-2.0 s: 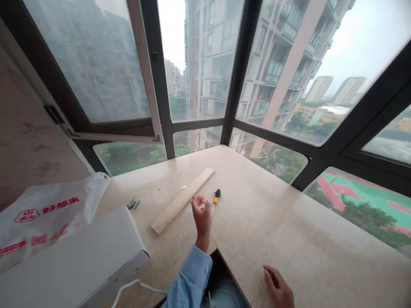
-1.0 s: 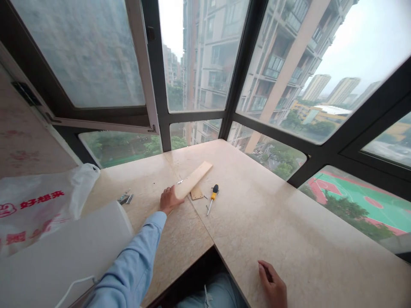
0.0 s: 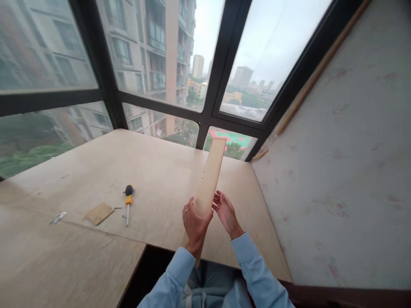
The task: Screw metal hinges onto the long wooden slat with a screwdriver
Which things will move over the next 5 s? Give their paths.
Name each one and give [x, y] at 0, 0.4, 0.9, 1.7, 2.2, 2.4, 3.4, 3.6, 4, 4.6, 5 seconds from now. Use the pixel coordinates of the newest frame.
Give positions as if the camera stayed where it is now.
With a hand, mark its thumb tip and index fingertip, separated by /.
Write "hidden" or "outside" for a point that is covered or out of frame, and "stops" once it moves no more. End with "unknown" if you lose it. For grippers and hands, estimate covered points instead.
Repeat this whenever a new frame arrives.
long wooden slat: [205, 191] [236, 212] [258, 228] [262, 231] [260, 231] [256, 220] stops
left hand: [209, 210]/[192, 197] [239, 235]/[223, 217] [240, 229]/[236, 225] [234, 238]/[235, 232] [229, 233]/[230, 230] [210, 220]/[212, 217] [65, 222]/[61, 214] [58, 224]/[61, 218] [64, 221]/[63, 218] [72, 223]/[69, 222] [68, 229]/[59, 227]
right hand: [222, 194]/[216, 192] [243, 207]/[241, 209] [261, 219]/[260, 224] [263, 220]/[258, 222] [253, 227]/[257, 222] [251, 229]/[258, 226] [213, 233]/[218, 220] [212, 235]/[216, 224] [214, 231]/[218, 225] [218, 230]/[220, 228] [218, 231]/[219, 229]

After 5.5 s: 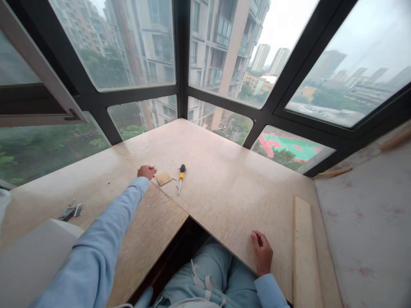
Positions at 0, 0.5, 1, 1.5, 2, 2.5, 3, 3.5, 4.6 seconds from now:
small metal hinge: [154, 169] [232, 180] [287, 238] [298, 247] [303, 242] [300, 242] [291, 232] [301, 238] [306, 245]
left hand: [161, 170]/[159, 171] [234, 181]/[232, 180] [289, 232]/[287, 227] [303, 246]/[297, 242] [305, 243]/[298, 243] [304, 237]/[299, 242] [293, 231]/[287, 231] [300, 238]/[296, 235] [306, 245]/[301, 242]
right hand: [254, 234]/[253, 233] [257, 236]/[253, 232] [293, 251]/[289, 240] [301, 251]/[293, 246] [300, 244]/[292, 241] [302, 242]/[293, 240] [298, 242]/[290, 237] [298, 238]/[288, 237] [303, 245]/[294, 248]

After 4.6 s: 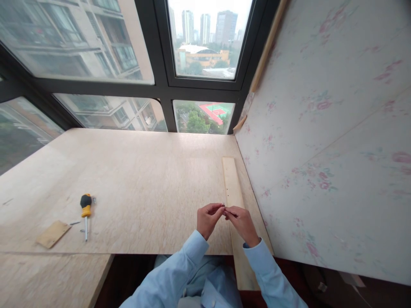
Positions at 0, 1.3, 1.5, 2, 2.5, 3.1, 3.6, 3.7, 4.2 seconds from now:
small metal hinge: [225, 208] [224, 205] [223, 203] [222, 200] [219, 197] [214, 194] stops
left hand: [224, 208]/[223, 206] [224, 206]/[224, 205] [223, 205]/[223, 204] [221, 201]/[221, 200] [217, 194]/[218, 194] [214, 195]/[215, 196] [212, 198]/[214, 198] [211, 198]/[213, 198] [215, 201]/[216, 197]
right hand: [223, 210]/[221, 215] [224, 208]/[223, 209] [223, 207]/[223, 208] [221, 203]/[221, 205] [220, 197]/[219, 199] [216, 193]/[214, 196] [213, 198]/[213, 199] stops

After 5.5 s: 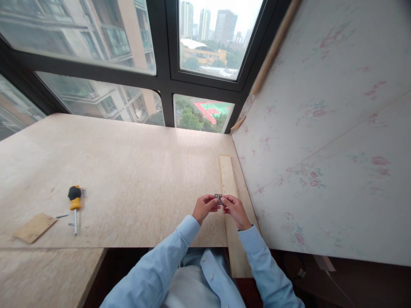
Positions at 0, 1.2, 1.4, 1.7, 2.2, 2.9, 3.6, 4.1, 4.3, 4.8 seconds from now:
long wooden slat: [229, 192] [229, 192] [229, 192] [227, 217] [212, 217] [214, 219] [210, 223] stops
small metal hinge: [218, 199] [224, 190] [223, 191] [219, 192] [205, 194] [207, 195] [202, 200] stops
left hand: [220, 199]/[218, 199] [224, 190]/[221, 189] [223, 190]/[220, 189] [219, 191]/[218, 191] [205, 193]/[203, 193] [206, 195]/[206, 195] [204, 199]/[202, 197] stops
right hand: [221, 198]/[220, 200] [223, 196]/[225, 186] [222, 197]/[223, 187] [218, 199]/[220, 189] [206, 201]/[207, 190] [207, 201]/[208, 192] [202, 209]/[204, 196] stops

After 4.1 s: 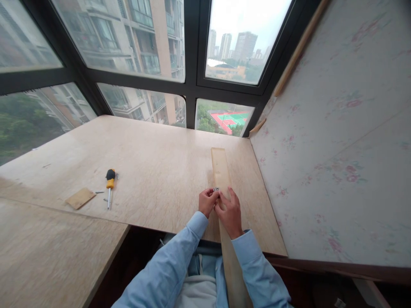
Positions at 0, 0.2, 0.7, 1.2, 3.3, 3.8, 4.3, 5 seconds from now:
small screw: [118, 176] [118, 176] [118, 176] [118, 176] [119, 178] [126, 177] [186, 168] [220, 192]
right hand: [218, 203]/[218, 192] [218, 203]/[218, 193] [218, 204]/[219, 194] [218, 204]/[220, 194] [120, 179]/[124, 179] [127, 178]/[130, 178] [186, 168]/[188, 170] [222, 192]/[223, 193]

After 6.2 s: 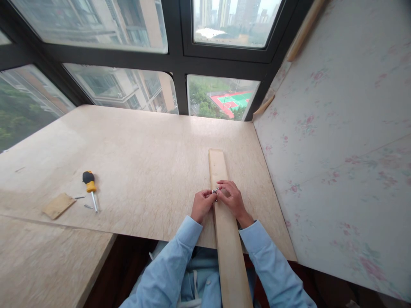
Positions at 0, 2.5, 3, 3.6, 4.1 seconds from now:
yellow and black screwdriver: [91, 187] [91, 189] [86, 187] [197, 158] [243, 179]
right hand: [219, 190]/[218, 190] [83, 193]/[96, 186] [86, 186]/[86, 189] [197, 155]/[193, 151] [242, 181]/[243, 171]

